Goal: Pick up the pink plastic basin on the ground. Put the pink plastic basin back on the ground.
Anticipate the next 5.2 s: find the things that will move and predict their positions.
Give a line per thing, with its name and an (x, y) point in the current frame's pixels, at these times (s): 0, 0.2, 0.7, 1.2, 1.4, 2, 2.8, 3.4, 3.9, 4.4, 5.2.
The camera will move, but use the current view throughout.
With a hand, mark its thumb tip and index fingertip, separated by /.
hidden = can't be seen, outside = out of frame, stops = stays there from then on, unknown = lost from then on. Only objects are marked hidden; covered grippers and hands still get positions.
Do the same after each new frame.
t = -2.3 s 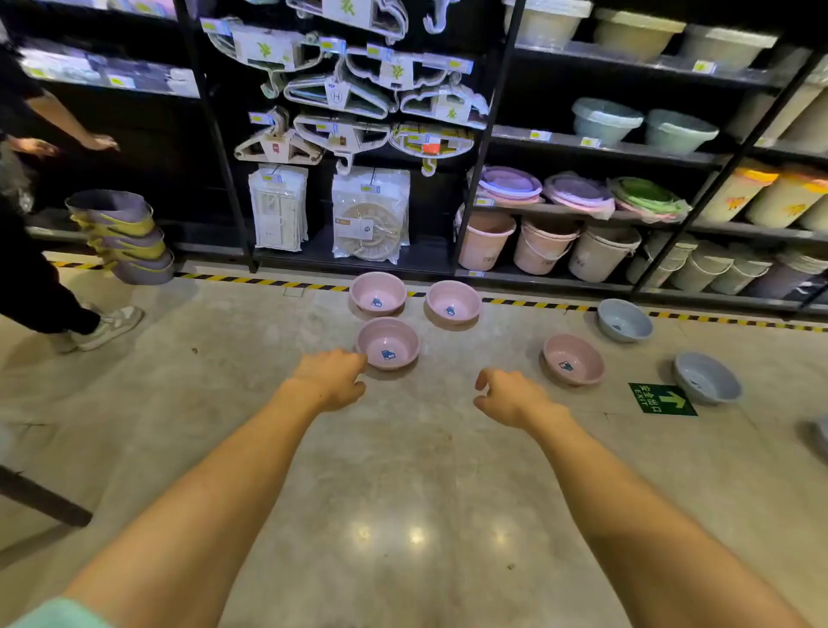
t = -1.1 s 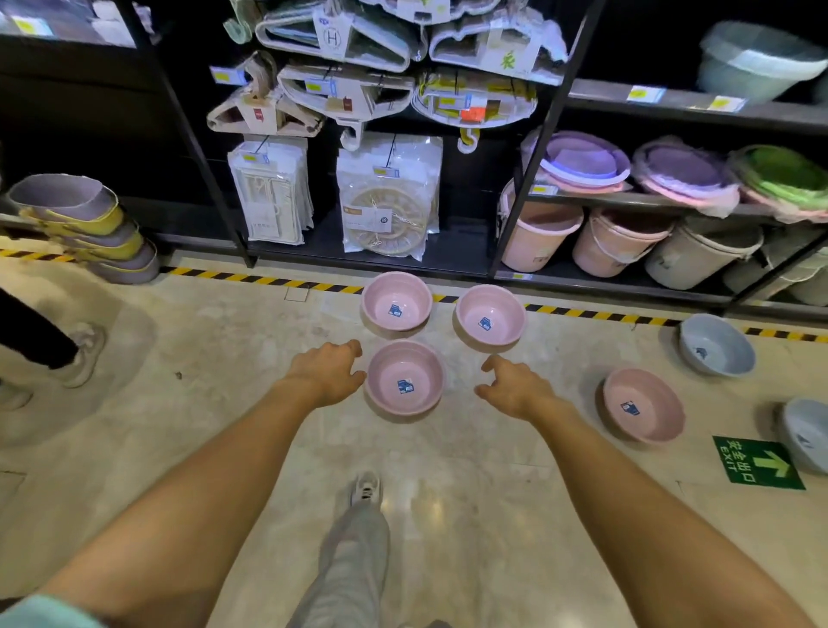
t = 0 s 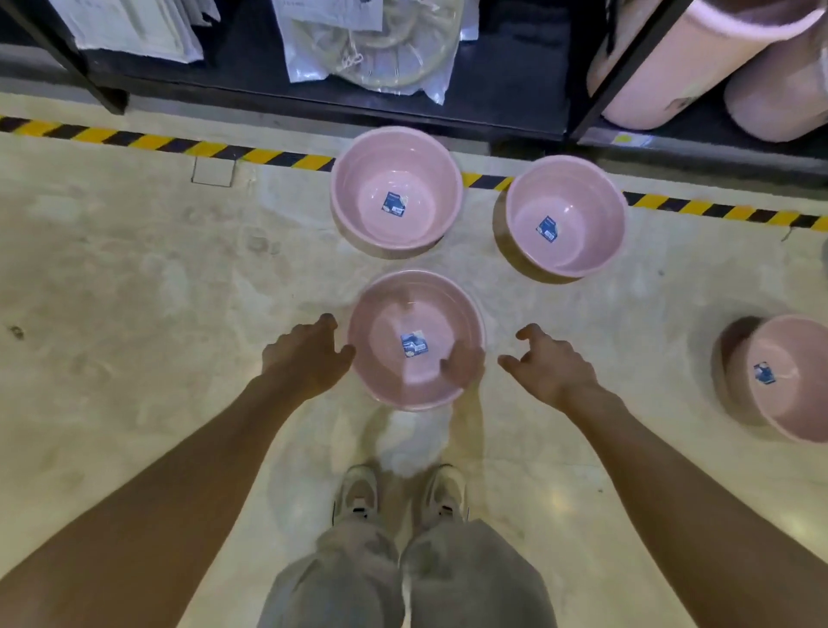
pink plastic basin: (415, 339) (415, 339) (414, 344) (413, 328) (429, 294) hidden hidden hidden outside (406, 155) (398, 193)
left hand: (354, 340)/(331, 322) (360, 343)/(335, 329) (355, 344)/(342, 337) (339, 327)/(322, 320) (321, 286)/(294, 276) unknown
right hand: (499, 353)/(519, 333) (482, 348)/(502, 335) (473, 351)/(486, 350) (485, 328)/(499, 327) (534, 297)/(556, 296) unknown

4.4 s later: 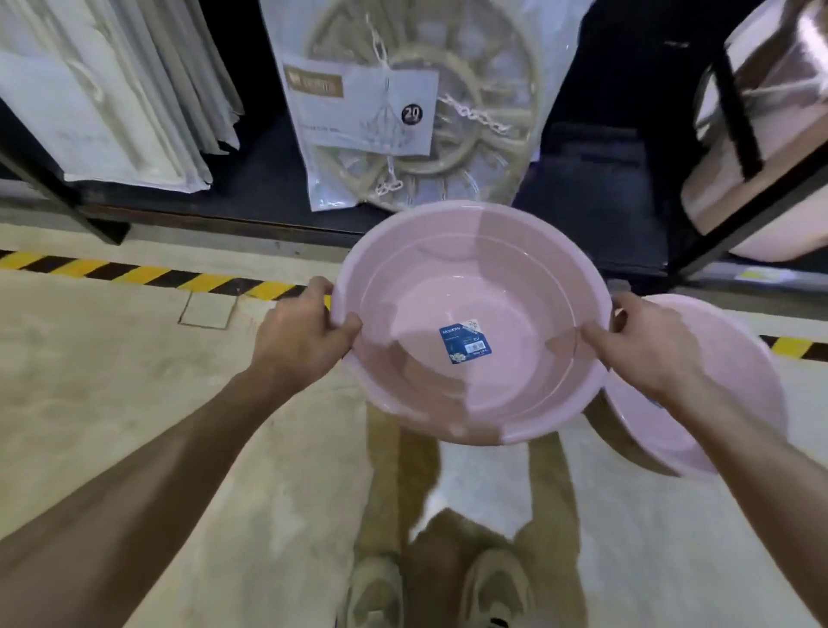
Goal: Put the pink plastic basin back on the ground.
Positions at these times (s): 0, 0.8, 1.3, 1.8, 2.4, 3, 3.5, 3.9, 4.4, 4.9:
pink plastic basin: (470, 322) (444, 348) (445, 346) (555, 200) hidden hidden hidden hidden hidden hidden
pink plastic basin: hidden hidden (445, 352) (544, 228) hidden hidden hidden hidden hidden hidden
left hand: (354, 316)/(332, 296) (363, 346)/(346, 334) (363, 337)/(347, 327) (354, 163)/(322, 143) unknown
right hand: (585, 323)/(600, 318) (523, 354)/(535, 346) (525, 350)/(535, 344) (774, 218)/(789, 218) unknown

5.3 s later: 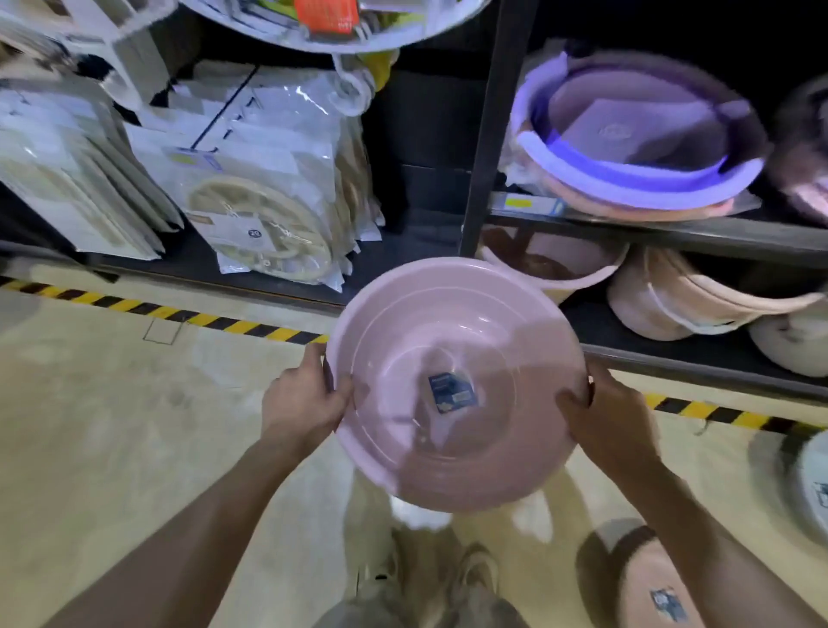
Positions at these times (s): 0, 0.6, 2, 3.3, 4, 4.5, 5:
pink plastic basin: (455, 382) (436, 401) (467, 396) hidden outside outside outside
left hand: (346, 368)/(325, 357) (374, 388)/(365, 375) (404, 395)/(397, 381) unknown
right hand: (569, 396)/(579, 392) (494, 408)/(502, 400) (530, 419)/(541, 399) unknown

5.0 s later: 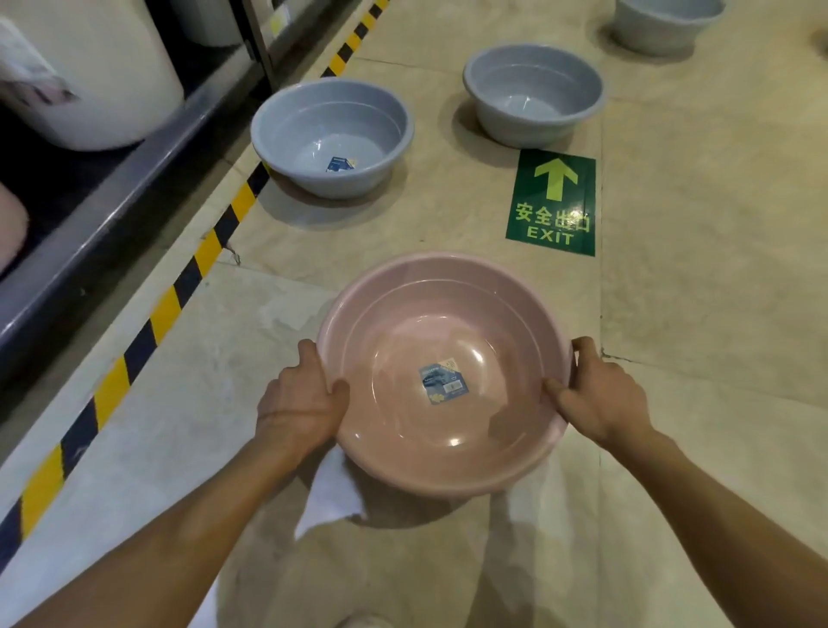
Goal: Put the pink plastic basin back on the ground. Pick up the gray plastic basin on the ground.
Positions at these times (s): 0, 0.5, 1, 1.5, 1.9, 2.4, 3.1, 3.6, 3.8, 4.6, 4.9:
left hand: (341, 377)/(317, 364) (345, 380)/(324, 366) (341, 357)/(318, 342) unknown
right hand: (549, 378)/(573, 359) (546, 377)/(561, 363) (564, 345)/(584, 324) unknown

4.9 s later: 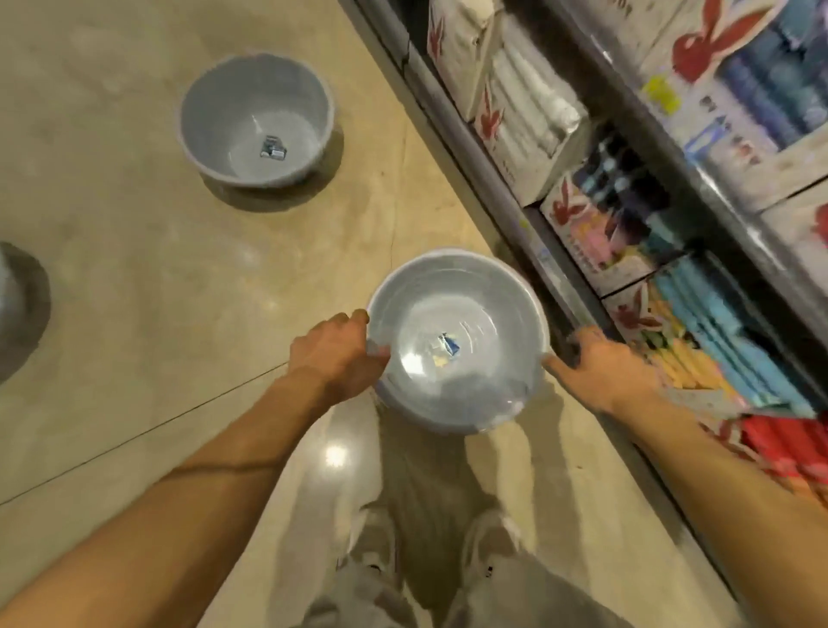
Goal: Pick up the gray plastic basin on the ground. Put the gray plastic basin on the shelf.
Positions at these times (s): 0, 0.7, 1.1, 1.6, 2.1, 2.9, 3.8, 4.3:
gray plastic basin: (457, 341) (456, 344) (447, 286) hidden hidden hidden outside (246, 93)
left hand: (389, 342)/(364, 318) (373, 335)/(356, 319) (288, 287)/(255, 261) unknown
right hand: (541, 351)/(572, 347) (524, 350)/(548, 336) (563, 286)/(605, 222) unknown

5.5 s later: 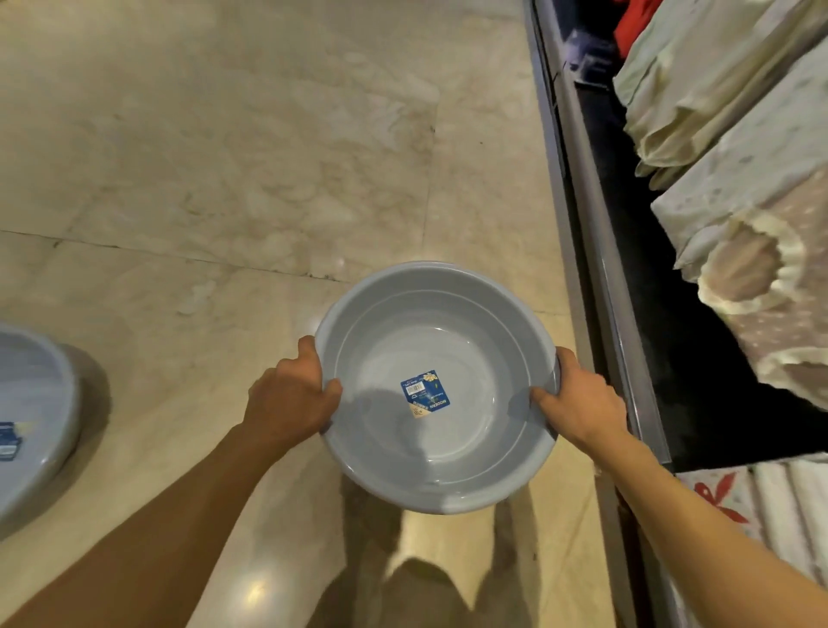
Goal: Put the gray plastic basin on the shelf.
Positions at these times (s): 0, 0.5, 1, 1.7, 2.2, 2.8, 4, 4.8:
gray plastic basin: (436, 386) hidden hidden hidden hidden outside outside hidden
gray plastic basin: (28, 421) (28, 421) (28, 421) (28, 421) hidden hidden outside hidden

